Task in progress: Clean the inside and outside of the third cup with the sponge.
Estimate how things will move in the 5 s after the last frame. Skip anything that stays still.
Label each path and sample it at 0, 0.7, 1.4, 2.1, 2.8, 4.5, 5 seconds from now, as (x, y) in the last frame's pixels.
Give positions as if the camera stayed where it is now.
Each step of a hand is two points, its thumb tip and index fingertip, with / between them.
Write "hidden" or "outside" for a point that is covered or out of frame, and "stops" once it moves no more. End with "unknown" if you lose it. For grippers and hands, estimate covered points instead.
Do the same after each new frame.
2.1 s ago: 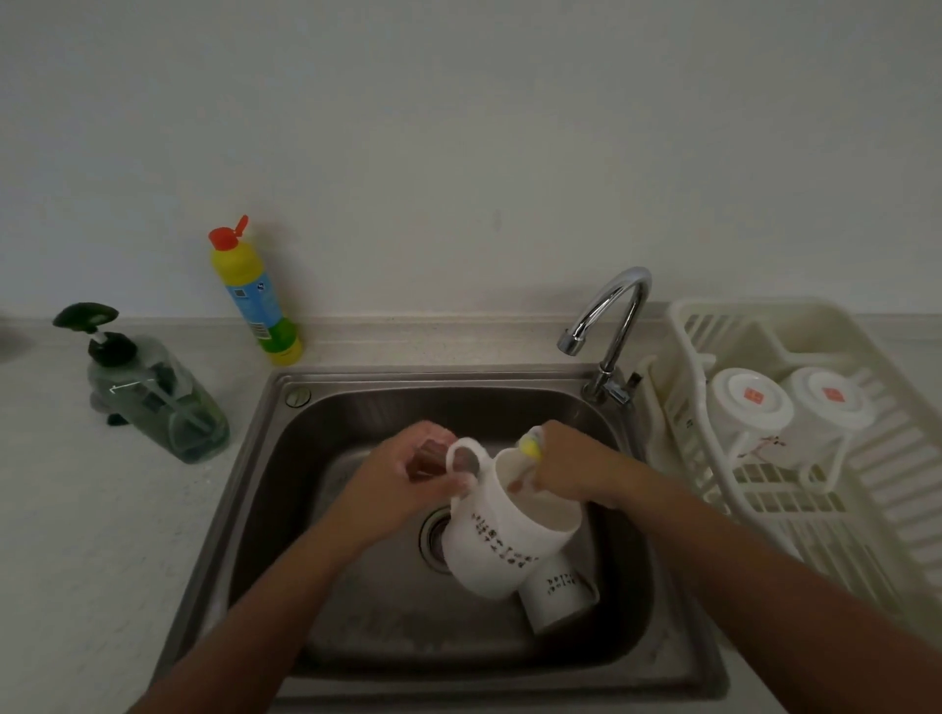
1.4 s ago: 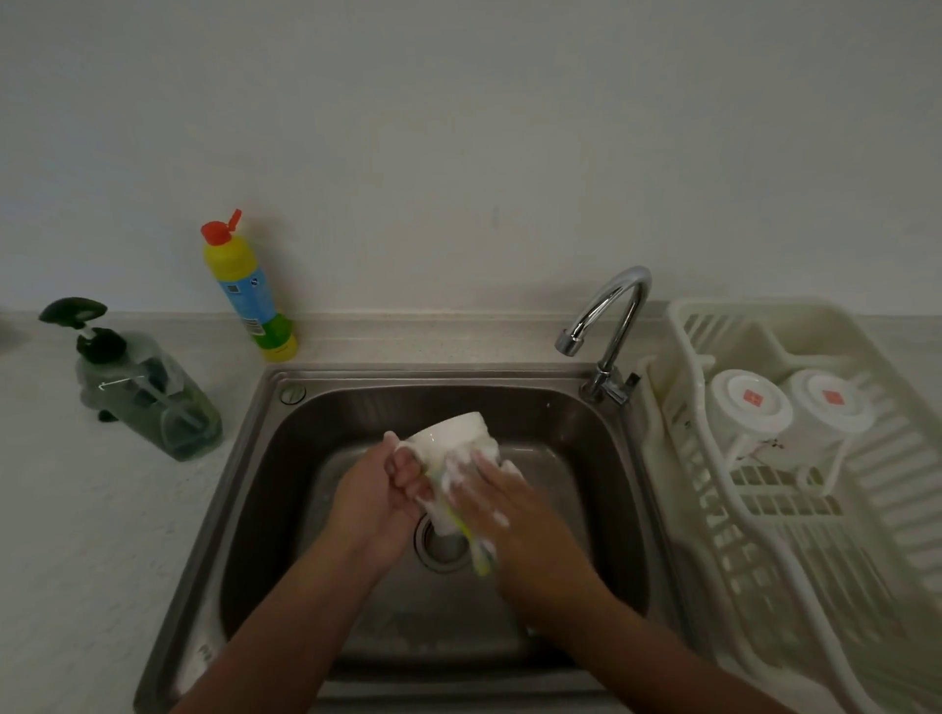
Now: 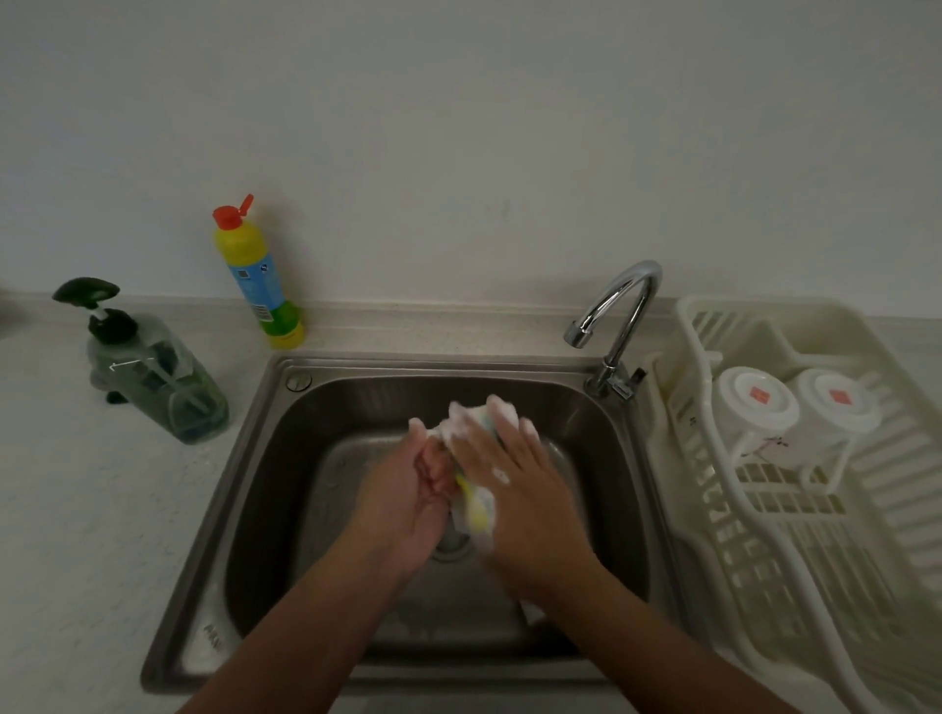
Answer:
white floral mug with lettering: (464, 449) (464, 443) (472, 438) (464, 459) (453, 445) (440, 522) (428, 508)
yellow sponge: (475, 493) (480, 495) (496, 509) (478, 452) (475, 450) (477, 458) (466, 458)
left hand: (428, 421)/(470, 434) (416, 414)/(459, 430) (415, 419)/(450, 439) (423, 424)/(445, 452) (418, 409)/(439, 433) (452, 416)/(428, 447) (424, 407)/(401, 441)
right hand: (460, 497)/(446, 423) (467, 528)/(452, 445) (488, 557)/(463, 470) (464, 460)/(468, 387) (461, 466)/(484, 392) (479, 446)/(451, 433) (456, 459)/(432, 425)

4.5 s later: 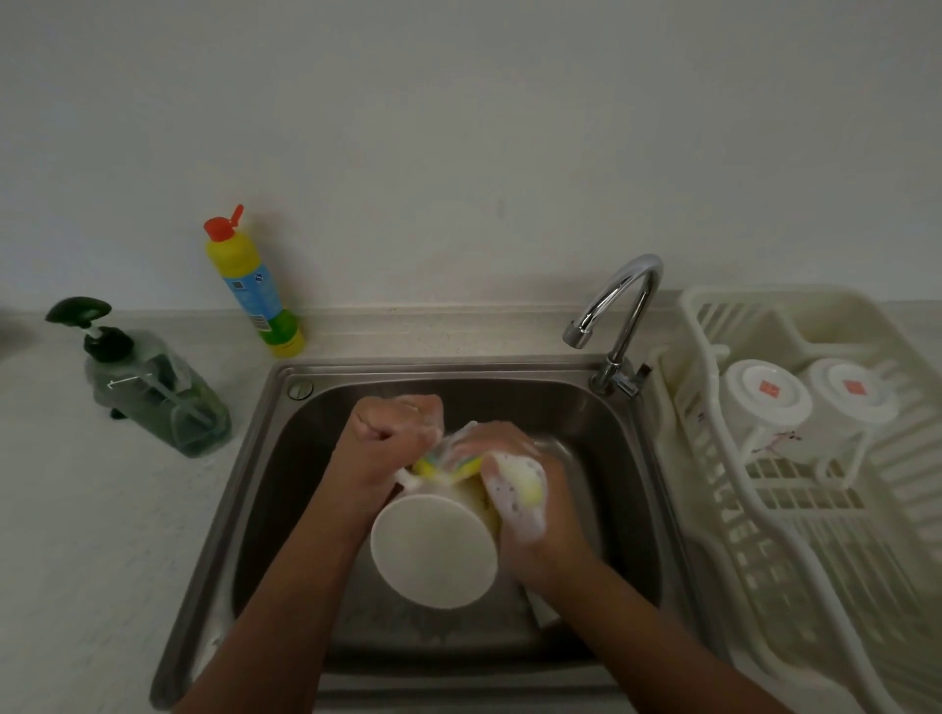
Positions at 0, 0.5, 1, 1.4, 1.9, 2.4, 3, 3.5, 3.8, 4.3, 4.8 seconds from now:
white floral mug with lettering: (437, 537) (425, 522) (423, 516) (415, 523) (449, 427) (452, 467) (475, 434) (463, 444) (472, 465) (468, 417) (483, 474)
yellow sponge: (474, 470) (460, 472) (474, 446) (468, 452) (477, 464) (485, 475) (470, 497) (505, 490) (491, 470) (494, 481) (507, 413)
left hand: (447, 426)/(422, 461) (419, 418)/(396, 453) (413, 412)/(399, 437) (417, 420)/(383, 453) (388, 420)/(396, 411) (400, 456)/(415, 463) (414, 439)/(437, 446) (405, 417)/(433, 421) (426, 423)/(466, 432) (433, 414)/(479, 419) (443, 418)/(485, 450)
right hand: (474, 459)/(447, 443) (449, 474)/(425, 438) (454, 457)/(446, 421) (443, 485)/(448, 422) (500, 482)/(496, 459) (473, 479)/(470, 414) (439, 494)/(423, 420) (483, 481)/(460, 430) (463, 476)/(450, 412) (483, 488)/(458, 433) (498, 413)/(491, 385)

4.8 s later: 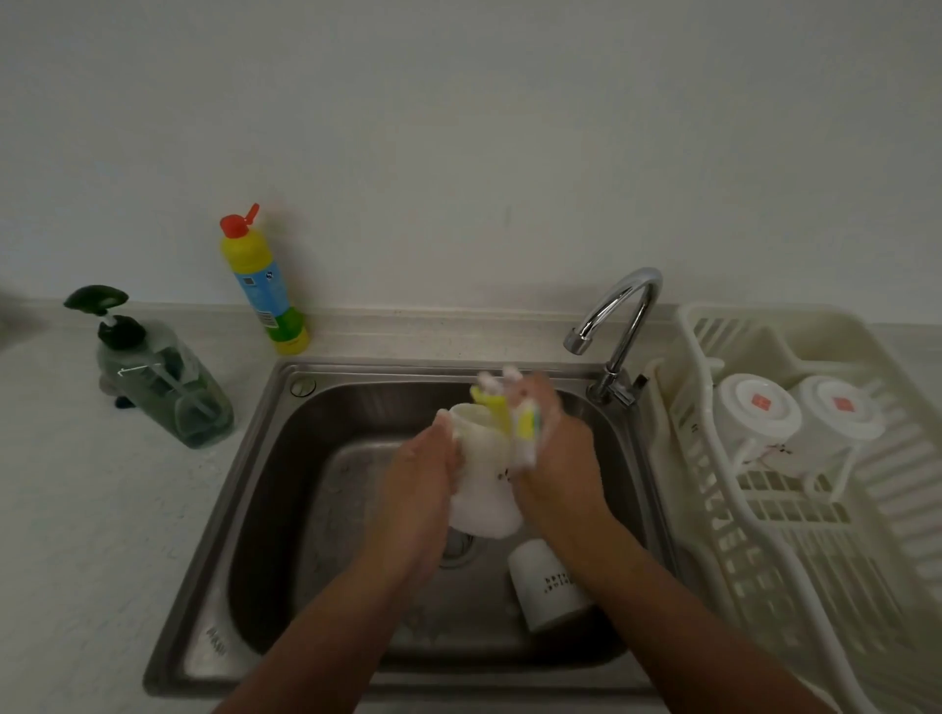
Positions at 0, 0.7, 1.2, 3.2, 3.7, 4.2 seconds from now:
white floral mug with lettering: (483, 471) (470, 453) (475, 450) hidden hidden (427, 479)
yellow sponge: (508, 412) (484, 490) (521, 455) hidden hidden (518, 473)
left hand: (447, 415)/(486, 447) (402, 394)/(453, 393) (404, 418)/(405, 454) unknown
right hand: (500, 412)/(494, 385) (498, 511)/(475, 457) (523, 475)/(509, 414) unknown

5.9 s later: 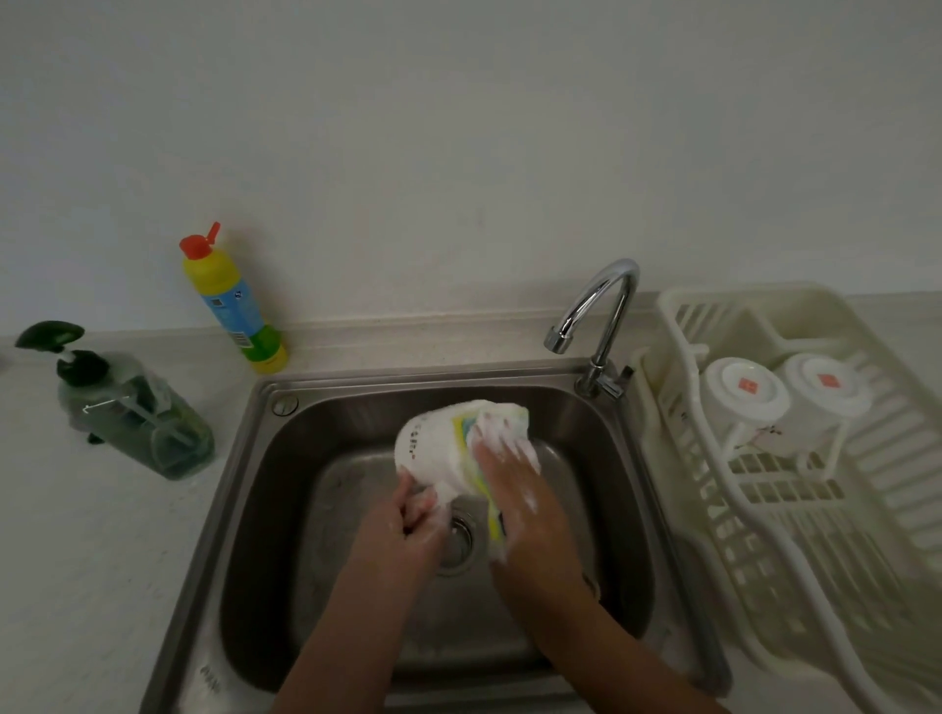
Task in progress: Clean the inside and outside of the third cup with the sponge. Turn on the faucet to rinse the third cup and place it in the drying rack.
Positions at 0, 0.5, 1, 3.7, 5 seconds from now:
white floral mug with lettering: (445, 448) (443, 432) (435, 438) (358, 362) (516, 422)
yellow sponge: (486, 456) (449, 469) (476, 466) (438, 353) (450, 344)
left hand: (432, 485)/(422, 470) (427, 464)/(401, 440) (414, 455)/(388, 460) (315, 376)/(329, 370) (498, 420)/(491, 431)
right hand: (499, 496)/(486, 429) (469, 504)/(449, 445) (498, 516)/(483, 447) (442, 354)/(450, 358) (612, 384)/(600, 377)

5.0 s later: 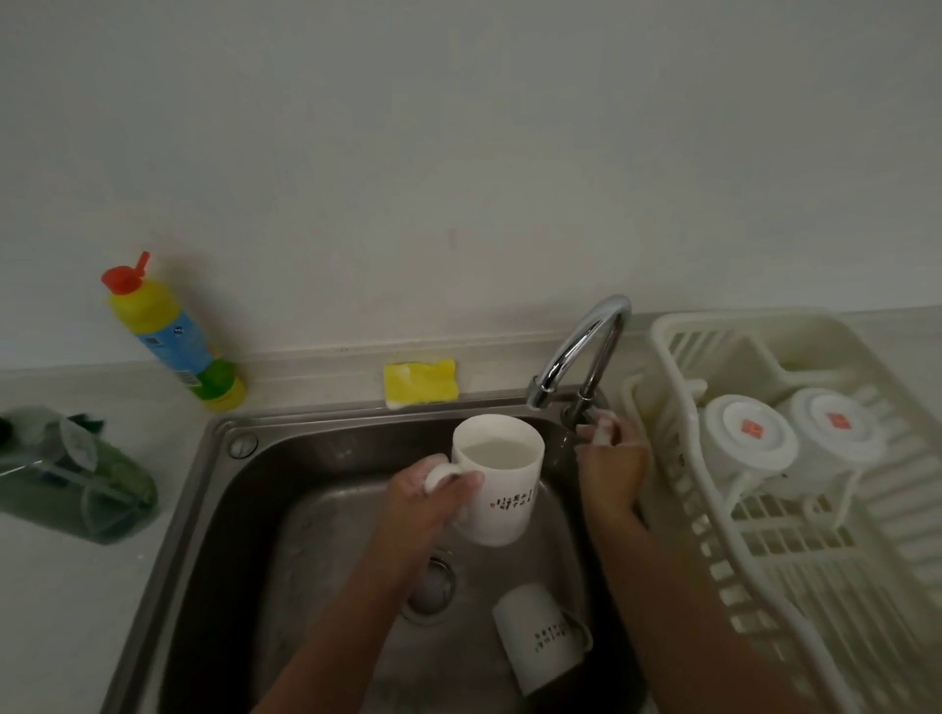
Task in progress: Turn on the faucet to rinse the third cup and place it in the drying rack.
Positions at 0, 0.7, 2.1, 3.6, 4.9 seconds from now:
white floral mug with lettering: (496, 478) (496, 520) (489, 502) (519, 467) (494, 481)
left hand: (476, 477)/(468, 489) (479, 511)/(472, 514) (497, 501)/(481, 486) (497, 508)/(489, 476) (511, 517)/(483, 424)
right hand: (603, 420)/(590, 412) (556, 452)/(520, 459) (477, 537)/(482, 482) (505, 518)/(538, 420) (528, 426)/(518, 412)

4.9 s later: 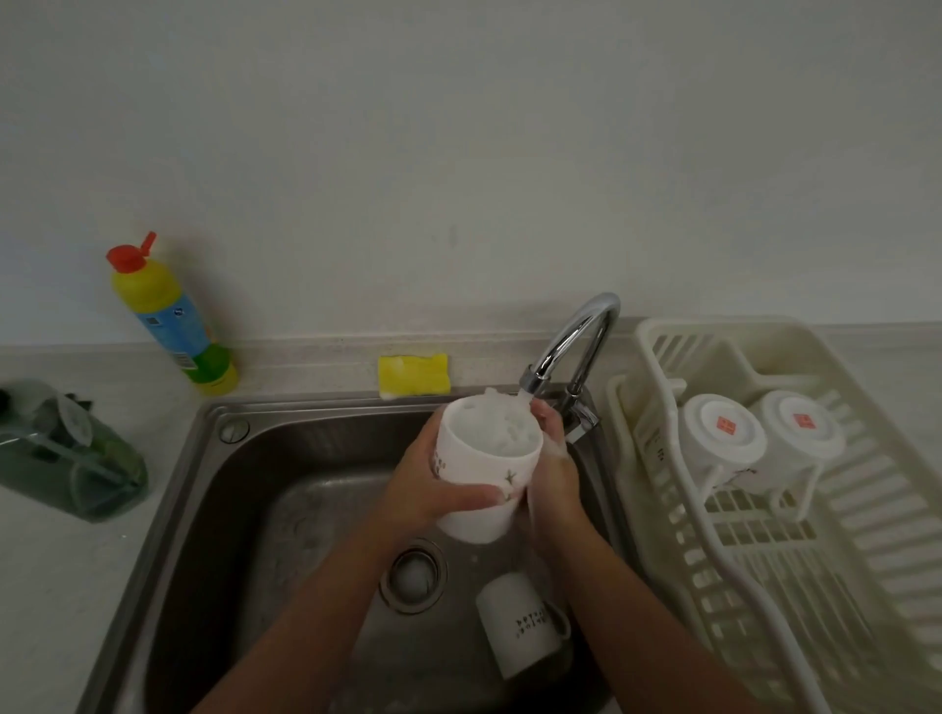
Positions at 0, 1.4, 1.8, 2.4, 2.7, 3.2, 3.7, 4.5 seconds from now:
white floral mug with lettering: (486, 465) (505, 482) (513, 453) (512, 419) (512, 418) (493, 419) (472, 466) (480, 542)
left hand: (503, 497)/(478, 411) (519, 523)/(485, 451) (535, 502)/(500, 435) (548, 468)/(511, 376) (531, 460)/(506, 372) (499, 459)/(483, 364) (477, 517)/(472, 419) (500, 542)/(482, 502)
right hand: (520, 416)/(510, 402) (556, 450)/(563, 458) (565, 440)/(578, 455) (568, 408)/(559, 437) (554, 422)/(566, 446) (534, 433)/(534, 443) (489, 490)/(498, 475) (518, 496)/(528, 526)

